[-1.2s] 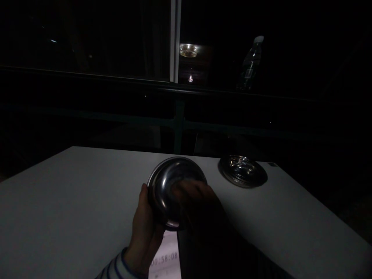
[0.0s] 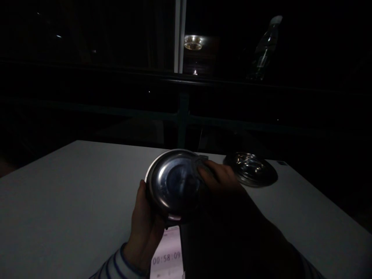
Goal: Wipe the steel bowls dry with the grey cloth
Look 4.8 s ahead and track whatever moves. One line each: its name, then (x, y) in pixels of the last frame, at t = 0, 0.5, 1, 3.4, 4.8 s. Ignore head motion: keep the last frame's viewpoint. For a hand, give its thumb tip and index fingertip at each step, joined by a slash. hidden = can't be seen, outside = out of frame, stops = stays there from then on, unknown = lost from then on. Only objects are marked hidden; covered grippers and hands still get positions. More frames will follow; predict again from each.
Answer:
grey cloth: (201, 164) (194, 171) (190, 176) (207, 170) (207, 164)
right hand: (201, 188)/(196, 167) (203, 188)/(194, 172) (191, 197)/(185, 181) (210, 188)/(206, 175) (208, 183)/(201, 169)

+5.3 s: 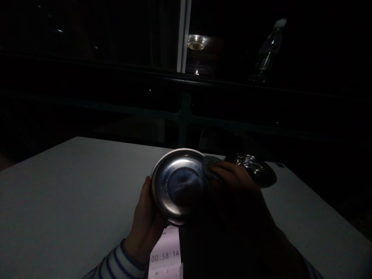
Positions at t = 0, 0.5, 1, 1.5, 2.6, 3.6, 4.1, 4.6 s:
round steel bowl: (182, 186) (183, 189) (184, 191) (185, 192) (181, 191) (183, 194) (179, 193) (184, 191)
grey cloth: (210, 167) (208, 168) (196, 171) (191, 177) (193, 172) (190, 178) (184, 188) (204, 168)
right hand: (213, 183)/(208, 171) (212, 188)/(208, 175) (192, 200)/(186, 180) (183, 209)/(176, 190) (195, 196)/(188, 177) (185, 210)/(179, 192) (186, 210)/(178, 195) (216, 181)/(205, 170)

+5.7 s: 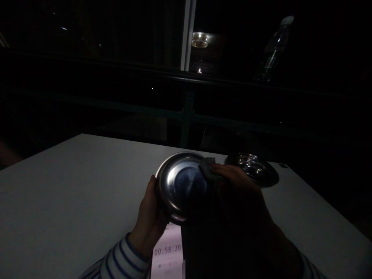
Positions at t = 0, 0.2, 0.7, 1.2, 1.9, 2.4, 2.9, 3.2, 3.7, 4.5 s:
round steel bowl: (185, 188) (186, 188) (190, 192) (190, 195) (189, 193) (188, 195) (188, 195) (188, 195) (186, 188) (186, 186)
grey cloth: (208, 168) (203, 174) (196, 186) (191, 179) (192, 174) (191, 168) (193, 170) (194, 166) (189, 180) (185, 186)
left hand: (161, 177)/(171, 175) (161, 177)/(171, 174) (163, 179)/(175, 179) (163, 178)/(175, 180) (164, 177)/(176, 180) (168, 179)/(180, 181) (169, 178)/(179, 186) (169, 178)/(179, 184) (158, 178)/(170, 177) (157, 174)/(167, 172)
right hand: (219, 184)/(209, 172) (212, 190)/(203, 177) (185, 217)/(180, 195) (184, 213)/(177, 191) (184, 202)/(177, 185) (184, 199)/(179, 182) (187, 194)/(182, 180) (185, 194)/(182, 178) (190, 210)/(181, 191) (184, 211)/(174, 195)

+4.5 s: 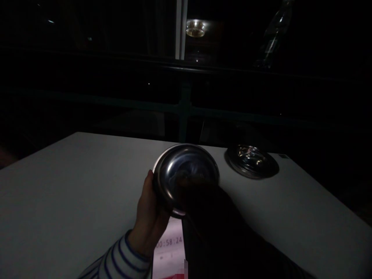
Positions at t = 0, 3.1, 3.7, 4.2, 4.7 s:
grey cloth: (185, 181) (188, 185) (190, 176) (192, 174) (197, 170)
left hand: (155, 170)/(166, 167) (156, 171)/(168, 170) stops
right hand: (185, 205)/(173, 189) (186, 210)/(176, 194) (195, 198)/(187, 181) (201, 192)/(193, 176) (199, 192)/(191, 176)

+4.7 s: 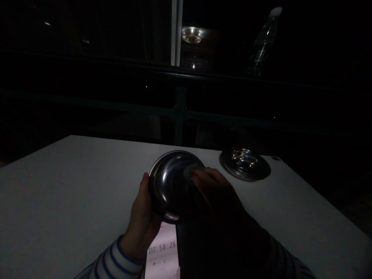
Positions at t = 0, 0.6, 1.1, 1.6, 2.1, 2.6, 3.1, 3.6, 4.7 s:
round steel bowl: (178, 187) (177, 184) (170, 179) (172, 180) (172, 182) (179, 187) (181, 186) (182, 188) (182, 191)
grey cloth: (191, 173) (174, 193) (191, 180) (192, 179) (193, 177) (185, 178) (178, 187) (186, 178) (180, 179)
left hand: (153, 176)/(164, 176) (150, 175)/(161, 173) (143, 174)/(153, 168) (147, 174)/(155, 170) (146, 175)/(158, 171) (152, 177)/(163, 176) (152, 175)/(164, 175) (153, 176)/(165, 176) (159, 177)/(169, 181)
right hand: (193, 195)/(185, 179) (183, 207)/(175, 195) (193, 198)/(186, 196) unknown

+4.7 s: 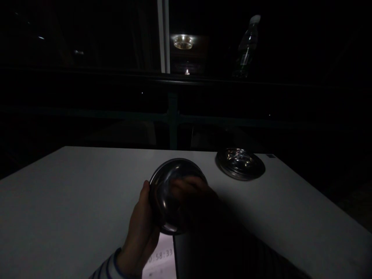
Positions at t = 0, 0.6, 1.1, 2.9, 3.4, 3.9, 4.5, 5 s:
round steel bowl: (178, 196) (176, 195) (168, 182) hidden (161, 184) (159, 183) (163, 184) (167, 186)
grey cloth: (174, 184) (171, 195) (158, 206) (181, 182) (176, 190) (176, 197) (181, 186) (187, 176)
left hand: (154, 184)/(165, 186) (154, 183)/(165, 185) (138, 181)/(154, 177) unknown
right hand: (178, 203)/(171, 188) (169, 213)/(161, 202) (162, 229)/(155, 220) (181, 205)/(173, 199) (184, 205)/(175, 192) (186, 205)/(177, 192) (188, 203)/(179, 184) (192, 194)/(185, 177)

